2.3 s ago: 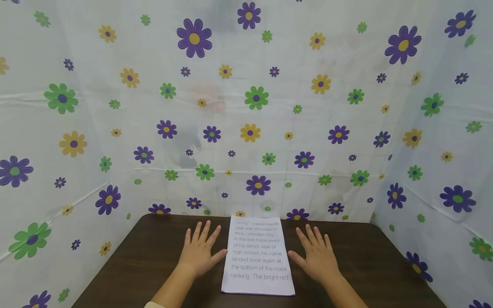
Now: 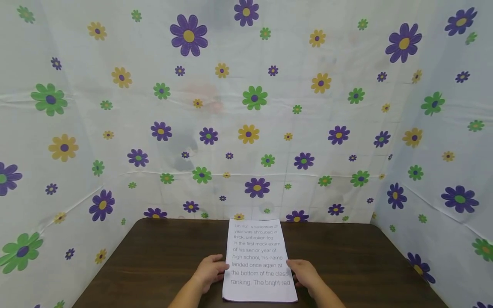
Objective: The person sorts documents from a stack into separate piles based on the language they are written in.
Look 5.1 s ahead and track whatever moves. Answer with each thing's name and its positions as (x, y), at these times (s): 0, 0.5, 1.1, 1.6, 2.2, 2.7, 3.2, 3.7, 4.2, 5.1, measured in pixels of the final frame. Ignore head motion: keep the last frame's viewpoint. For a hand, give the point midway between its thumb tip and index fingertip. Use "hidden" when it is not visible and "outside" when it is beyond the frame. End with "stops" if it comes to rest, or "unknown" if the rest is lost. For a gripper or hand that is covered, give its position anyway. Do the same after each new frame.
English text sheet: (258, 258) (257, 259) (258, 255) (258, 252) (257, 251) (258, 247) (259, 237) (255, 233) (241, 233) (207, 238)
left hand: (224, 264) (227, 267) (226, 267) (227, 262) (226, 260) (225, 255) (224, 245) (220, 241) (205, 240) (168, 246)
right hand: (289, 266) (287, 272) (289, 272) (289, 267) (291, 261) (291, 257) (293, 247) (292, 242) (277, 242) (242, 246)

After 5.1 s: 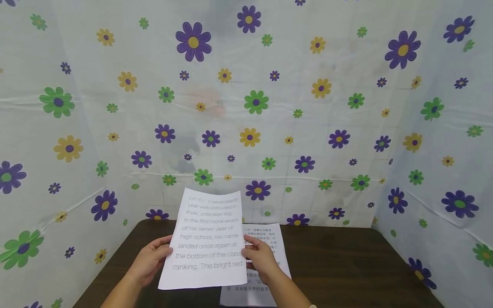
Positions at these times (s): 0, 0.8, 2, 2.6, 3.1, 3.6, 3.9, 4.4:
English text sheet: (208, 238) (190, 244) (186, 256) (184, 261) stops
left hand: (170, 245) (152, 252) (151, 262) (151, 267) (147, 263) (149, 251) (169, 245) (193, 243)
right hand: (242, 247) (222, 251) (215, 266) (212, 270) (212, 268) (211, 258) (218, 253) (239, 247)

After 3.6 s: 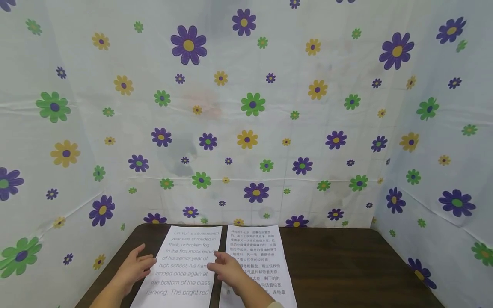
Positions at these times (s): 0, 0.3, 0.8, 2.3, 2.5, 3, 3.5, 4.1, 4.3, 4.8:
left hand: (146, 255) (167, 249) (191, 247) (221, 268) (221, 270) (223, 275) (224, 275) (224, 276) (223, 276) (221, 267)
right hand: (209, 261) (216, 256) (238, 250) (291, 265) (291, 268) (287, 274) (288, 276) (288, 277) (288, 277) (288, 272)

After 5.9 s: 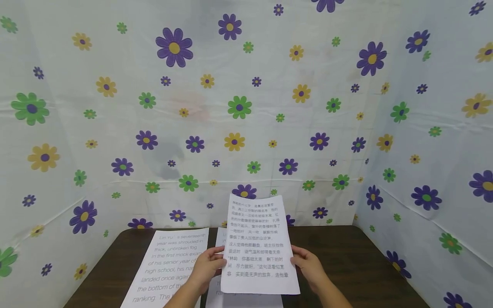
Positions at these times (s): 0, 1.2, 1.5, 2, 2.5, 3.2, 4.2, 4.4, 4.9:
Chinese text sheet: (259, 242) (297, 240) (304, 243) (314, 252) (315, 259) (315, 264) stops
left hand: (225, 257) (264, 253) (273, 255) (283, 260) (286, 267) (287, 275) (281, 264) (274, 258) (246, 245)
right hand: (291, 256) (331, 252) (339, 254) (348, 261) (347, 264) (347, 267) (346, 257) (339, 252) (312, 244)

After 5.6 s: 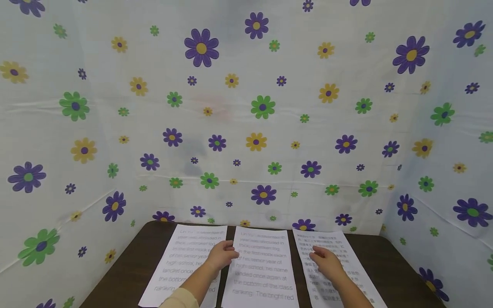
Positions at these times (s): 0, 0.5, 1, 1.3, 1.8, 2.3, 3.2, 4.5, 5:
English text sheet: (261, 266) (261, 266) (261, 266) (263, 267) (264, 267) (262, 266) (261, 253) (232, 248) (218, 248)
left hand: (235, 252) (228, 257) (229, 262) (230, 264) (232, 267) (229, 269) (229, 254) (196, 251) (182, 250)
right hand: (312, 253) (304, 257) (297, 268) (295, 270) (294, 272) (294, 273) (292, 263) (265, 255) (251, 254)

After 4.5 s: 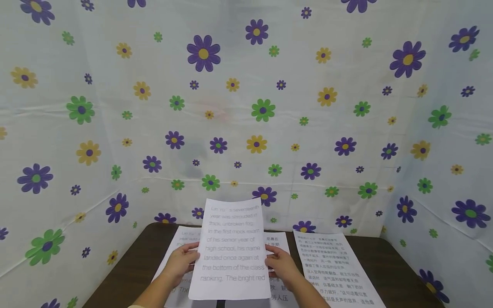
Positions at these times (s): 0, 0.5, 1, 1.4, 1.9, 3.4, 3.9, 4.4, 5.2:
English text sheet: (233, 249) (219, 248) (204, 249) (196, 252) (192, 257) (189, 265) stops
left hand: (197, 252) (184, 250) (168, 251) (159, 254) (154, 257) (155, 263) (152, 261) (154, 257) (191, 245)
right hand: (265, 256) (252, 255) (235, 256) (227, 261) (221, 265) (215, 274) (212, 275) (213, 270) (238, 256)

